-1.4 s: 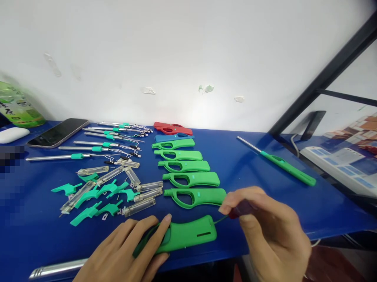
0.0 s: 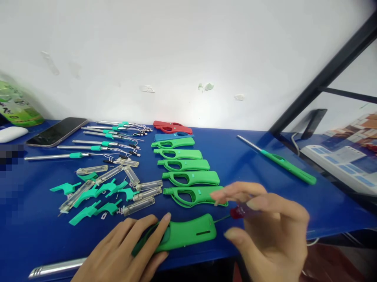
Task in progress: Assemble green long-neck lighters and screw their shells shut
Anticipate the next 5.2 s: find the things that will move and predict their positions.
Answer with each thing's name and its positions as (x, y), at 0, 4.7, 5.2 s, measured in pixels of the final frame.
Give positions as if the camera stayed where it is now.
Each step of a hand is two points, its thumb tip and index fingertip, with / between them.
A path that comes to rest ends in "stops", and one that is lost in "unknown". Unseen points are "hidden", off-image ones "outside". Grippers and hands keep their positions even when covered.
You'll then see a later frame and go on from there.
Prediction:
green long-neck lighter: (170, 236) (175, 252) (175, 244)
green lighter shell half: (184, 233) (197, 246) (196, 238)
left hand: (157, 249)/(170, 218) (133, 265)/(138, 255) (136, 255)/(145, 234)

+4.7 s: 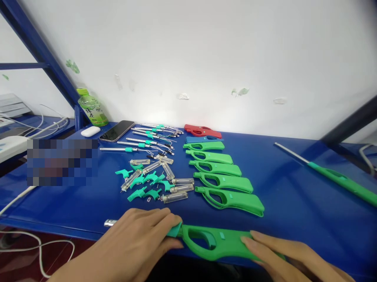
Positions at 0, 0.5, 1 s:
left hand: (176, 239)/(177, 235) (177, 233)/(182, 219) (177, 231)/(187, 218)

